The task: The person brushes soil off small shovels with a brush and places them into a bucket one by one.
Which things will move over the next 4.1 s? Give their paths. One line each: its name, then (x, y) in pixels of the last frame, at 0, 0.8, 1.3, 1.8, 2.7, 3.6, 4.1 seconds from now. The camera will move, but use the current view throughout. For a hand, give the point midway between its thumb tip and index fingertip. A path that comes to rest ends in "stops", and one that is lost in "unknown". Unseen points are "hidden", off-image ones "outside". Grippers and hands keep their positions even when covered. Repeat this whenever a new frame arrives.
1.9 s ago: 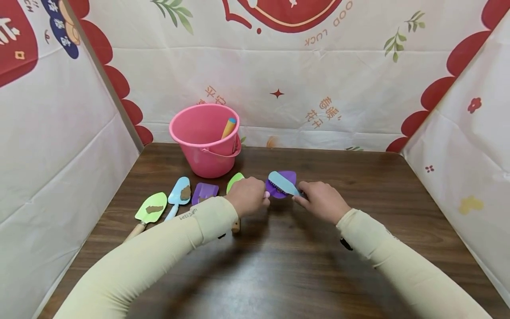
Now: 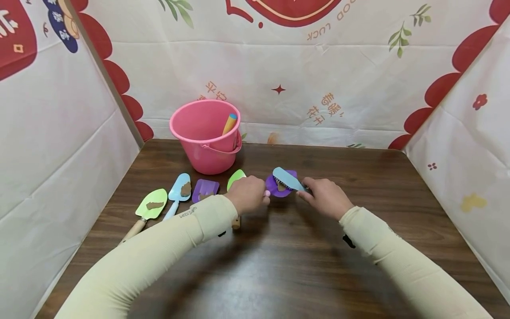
light blue brush: (289, 180) (279, 186) (288, 182) (295, 178) (288, 182) (284, 180) (285, 185)
right hand: (309, 192) (301, 199) (308, 194) (313, 192) (308, 195) (304, 193) (305, 198)

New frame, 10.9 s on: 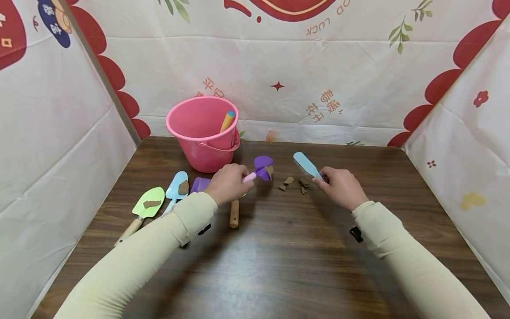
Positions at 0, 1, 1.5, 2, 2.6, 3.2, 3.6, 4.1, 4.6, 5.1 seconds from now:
light blue brush: (308, 166) (281, 181) (284, 180) (285, 181) (313, 168) (277, 181) (291, 179) (281, 178) (289, 169) (303, 168)
pointed purple shovel with pink handle: (258, 173) (266, 182) (267, 181) (265, 183) (263, 186) (263, 184) (264, 186) (266, 184) (268, 180) (269, 180)
left hand: (258, 182) (265, 191) (266, 191) (262, 194) (260, 196) (263, 194) (261, 196) (265, 194) stops
right hand: (325, 182) (302, 196) (305, 194) (306, 194) (329, 182) (299, 194) (309, 192) (302, 192) (308, 185) (320, 184)

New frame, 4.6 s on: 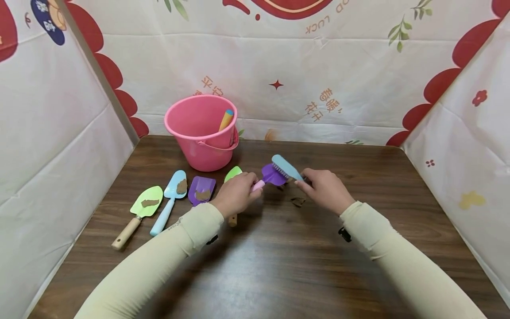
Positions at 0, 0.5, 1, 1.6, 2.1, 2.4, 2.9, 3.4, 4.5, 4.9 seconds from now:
light blue brush: (288, 168) (302, 168) (285, 176) (282, 175) (301, 173) (317, 175) (333, 180) (329, 184) (324, 183) (320, 185)
pointed purple shovel with pink handle: (267, 179) (268, 180) (268, 182) (267, 183) (267, 184) (253, 172) (190, 104) (191, 129) (228, 122) (228, 121)
left hand: (266, 189) (266, 190) (267, 192) (266, 194) (264, 194) (248, 183) (185, 114) (199, 126) (233, 120) (244, 172)
right hand: (307, 184) (319, 183) (305, 192) (304, 190) (319, 186) (334, 189) (350, 197) (348, 201) (341, 200) (338, 201)

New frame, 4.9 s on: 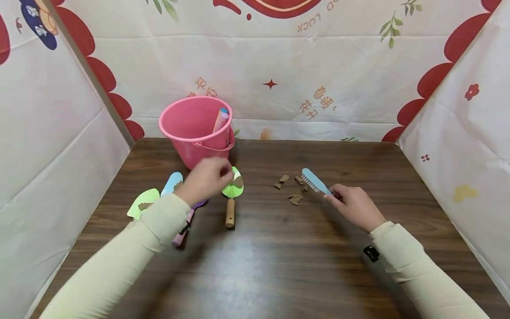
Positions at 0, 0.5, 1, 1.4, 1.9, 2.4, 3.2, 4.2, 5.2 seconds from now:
light blue brush: (316, 183) (305, 178) (298, 177) (294, 173) (274, 186) (276, 187) (282, 184) (273, 188) (283, 171)
green shovel with wooden handle: (231, 196) (231, 193) (232, 191) (248, 185) (261, 189) (260, 190) (258, 196) (257, 191) (254, 184)
left hand: (240, 173) (236, 206) (239, 206) (245, 198) (254, 198) (255, 199) (253, 204) (252, 202) (251, 195)
right hand: (334, 198) (323, 193) (316, 192) (311, 191) (294, 200) (297, 201) (303, 196) (296, 200) (303, 184)

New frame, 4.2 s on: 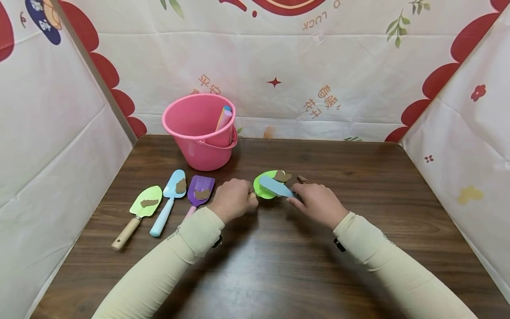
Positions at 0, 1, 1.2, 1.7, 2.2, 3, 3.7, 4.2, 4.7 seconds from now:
light blue brush: (277, 187) (286, 170) (279, 177) (292, 162) (279, 174) (275, 180) (309, 160) (332, 163) (307, 159)
green shovel with wooden handle: (261, 190) (258, 183) (262, 183) (263, 182) (263, 183) (263, 184) (258, 181) (258, 175) (262, 179)
left hand: (255, 200) (254, 194) (258, 194) (259, 193) (260, 194) (260, 195) (257, 193) (265, 187) (265, 192)
right hand: (300, 199) (307, 183) (301, 188) (311, 177) (301, 187) (298, 192) (329, 174) (348, 175) (327, 173)

